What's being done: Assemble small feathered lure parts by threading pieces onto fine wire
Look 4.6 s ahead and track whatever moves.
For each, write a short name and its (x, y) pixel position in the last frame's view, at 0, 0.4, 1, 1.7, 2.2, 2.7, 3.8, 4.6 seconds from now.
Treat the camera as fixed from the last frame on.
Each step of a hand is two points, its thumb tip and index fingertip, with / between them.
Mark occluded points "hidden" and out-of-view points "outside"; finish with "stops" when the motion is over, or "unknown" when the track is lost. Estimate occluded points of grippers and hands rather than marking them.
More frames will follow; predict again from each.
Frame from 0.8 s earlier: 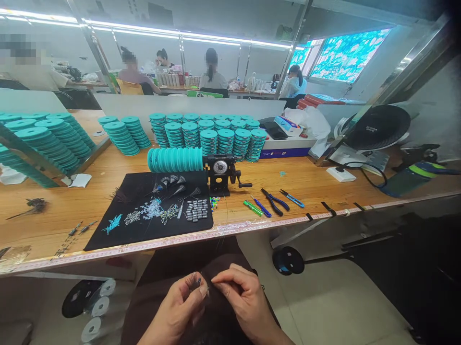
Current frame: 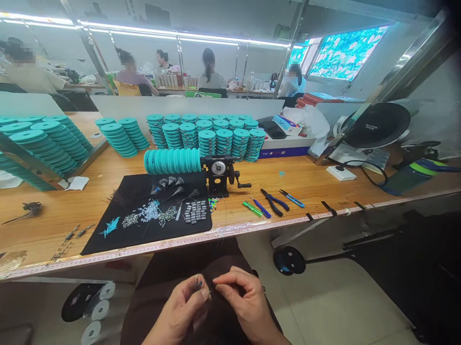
bunch of fine wires with small dark beads: (201, 287) (200, 288) (206, 290) (207, 296) (202, 290) (210, 271) hidden hidden
left hand: (211, 288)/(200, 302) (212, 292)/(201, 302) (218, 288)/(208, 302) (218, 298)/(213, 306) (222, 287)/(216, 300) (228, 270)/(223, 282) (250, 305)/(251, 309) (215, 276)/(218, 283)
right hand: (217, 285)/(212, 288) (214, 290)/(210, 292) (213, 286)/(213, 295) (221, 280)/(222, 292) (227, 294)/(225, 294) (239, 282)/(235, 287) (250, 247)/(251, 258) (219, 277)/(219, 286)

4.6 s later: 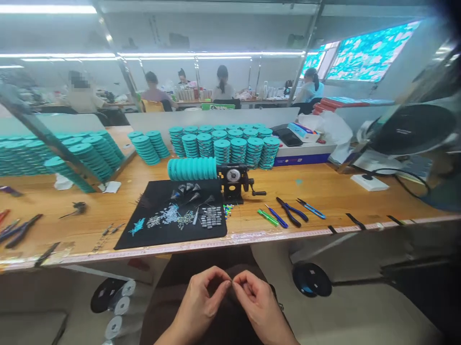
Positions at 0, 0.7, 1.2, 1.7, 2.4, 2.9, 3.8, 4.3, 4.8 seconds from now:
left hand: (231, 281)/(233, 289) (161, 209)/(159, 208) (191, 246)/(191, 250) (228, 280)/(228, 291) (230, 283)/(231, 294) (231, 283)/(231, 294) (230, 281)/(232, 292) (233, 285)/(234, 295) (229, 270)/(231, 283)

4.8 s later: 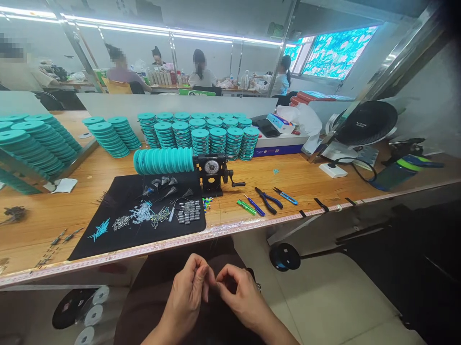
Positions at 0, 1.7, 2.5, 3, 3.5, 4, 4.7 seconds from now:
light blue thread snips: (286, 196) (286, 191) (238, 280) (282, 193) (287, 195) stops
left hand: (207, 265)/(209, 277) (208, 278)/(207, 288) (219, 292)/(219, 304) (200, 270)/(204, 283) (204, 281)/(208, 285) (125, 247)/(127, 249) (198, 281)/(202, 284)
right hand: (220, 283)/(220, 288) (285, 191)/(284, 190) (236, 266)/(241, 289) (280, 192)/(281, 191) (211, 280)/(212, 289) (232, 255)/(237, 266) (226, 257)/(227, 265)

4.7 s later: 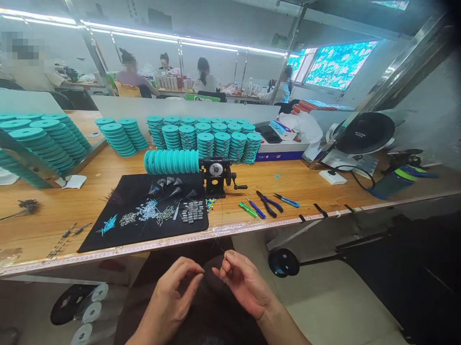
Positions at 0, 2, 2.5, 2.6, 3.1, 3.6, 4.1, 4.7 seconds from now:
small turquoise tube piece: hidden hidden (111, 220) (107, 218) (152, 259) (179, 295) (203, 291) (185, 284)
left hand: (202, 277)/(205, 279) (109, 226)/(108, 226) (113, 217)/(111, 218) (109, 215)/(107, 217) (149, 255)/(148, 263) (180, 296)/(182, 297) (204, 298)/(200, 289) (184, 283)/(185, 276)

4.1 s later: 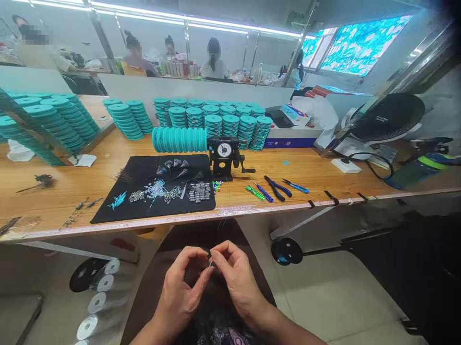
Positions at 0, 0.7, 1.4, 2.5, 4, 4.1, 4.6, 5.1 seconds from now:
small turquoise tube piece: (211, 263) (193, 257) (200, 264) (198, 261) (203, 264) (203, 264) (199, 264) (199, 266)
left hand: (212, 269)/(208, 261) (193, 255)/(193, 250) (200, 259)/(196, 253) (200, 259)/(197, 256) (197, 266)/(200, 269) (197, 266)/(201, 270) (189, 269)/(192, 261) (190, 267)/(195, 267)
right hand: (212, 250)/(213, 257) (204, 265)/(205, 273) (211, 263)/(209, 275) (211, 263)/(209, 275) (206, 258)/(211, 272) (205, 258)/(211, 273) (203, 258)/(208, 271) (199, 262)/(204, 275)

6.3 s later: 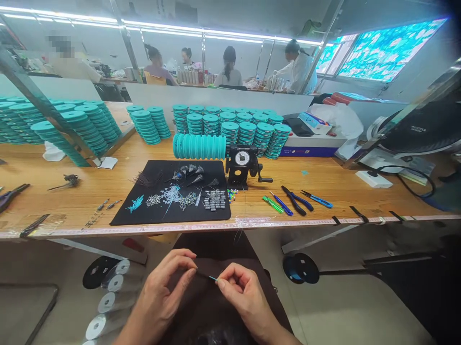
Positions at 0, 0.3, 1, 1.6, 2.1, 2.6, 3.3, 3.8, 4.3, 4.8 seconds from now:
small turquoise tube piece: (212, 278) (215, 274) (217, 272) (226, 283) (225, 286) (225, 287) (223, 282) hidden hidden hidden
left hand: (190, 270)/(192, 272) (136, 215)/(137, 217) (154, 201)/(150, 202) (200, 259)/(200, 255) (207, 265)/(200, 264) (207, 265)/(199, 264) (220, 280)/(205, 283) (224, 280)/(226, 279) (219, 289)/(225, 292) (223, 281)/(221, 294)
right hand: (218, 281)/(222, 291) (220, 274)/(222, 286) (223, 271)/(223, 284) (231, 289)/(232, 301) (231, 293)/(230, 303) (233, 293)/(232, 303) (230, 288)/(227, 297) unknown

